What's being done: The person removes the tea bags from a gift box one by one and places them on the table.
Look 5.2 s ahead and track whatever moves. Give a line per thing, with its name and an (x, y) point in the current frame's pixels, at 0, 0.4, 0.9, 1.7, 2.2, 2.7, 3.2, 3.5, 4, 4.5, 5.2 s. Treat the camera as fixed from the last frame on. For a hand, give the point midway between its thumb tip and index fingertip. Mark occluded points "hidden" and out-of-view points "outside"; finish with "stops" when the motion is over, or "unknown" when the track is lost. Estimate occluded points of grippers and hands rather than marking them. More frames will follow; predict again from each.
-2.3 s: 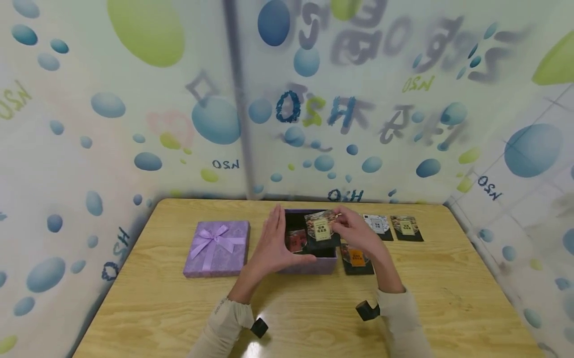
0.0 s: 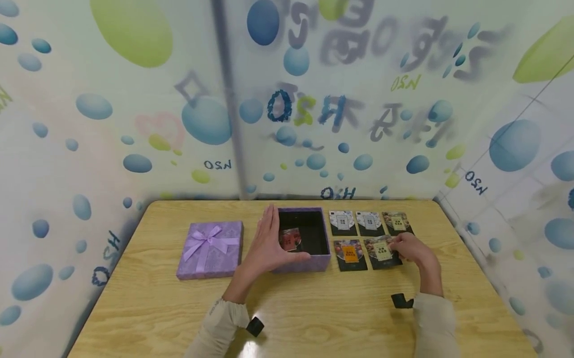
black tea bag with red label: (291, 240) (291, 240) (291, 240) (291, 240) (291, 240) (289, 240) (288, 239) (287, 238) (286, 233) (286, 224) (288, 220)
right hand: (390, 248) (385, 252) (376, 228) (301, 217) (293, 232) (287, 243) (288, 242) (288, 242) (284, 231) (282, 223) (289, 217)

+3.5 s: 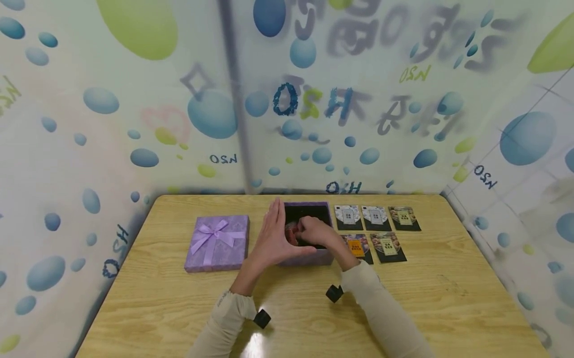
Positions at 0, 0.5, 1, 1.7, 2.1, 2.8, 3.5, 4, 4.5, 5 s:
black tea bag with red label: (293, 233) (292, 228) (292, 219) (294, 215) (296, 214) (301, 209) (305, 206) (307, 205) (311, 205) (317, 204)
right hand: (294, 236) (289, 225) (288, 218) (295, 212) (298, 209) (306, 204) (310, 202) (313, 202) (317, 201) (324, 200)

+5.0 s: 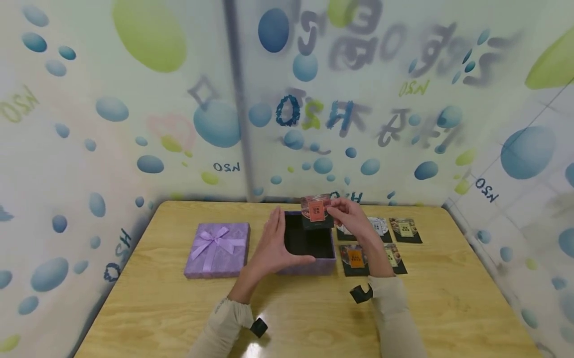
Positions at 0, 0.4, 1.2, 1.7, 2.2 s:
black tea bag with red label: (317, 212) (330, 217) (371, 230) (407, 246) (421, 259)
right hand: (324, 208) (337, 213) (377, 226) (412, 240) (428, 255)

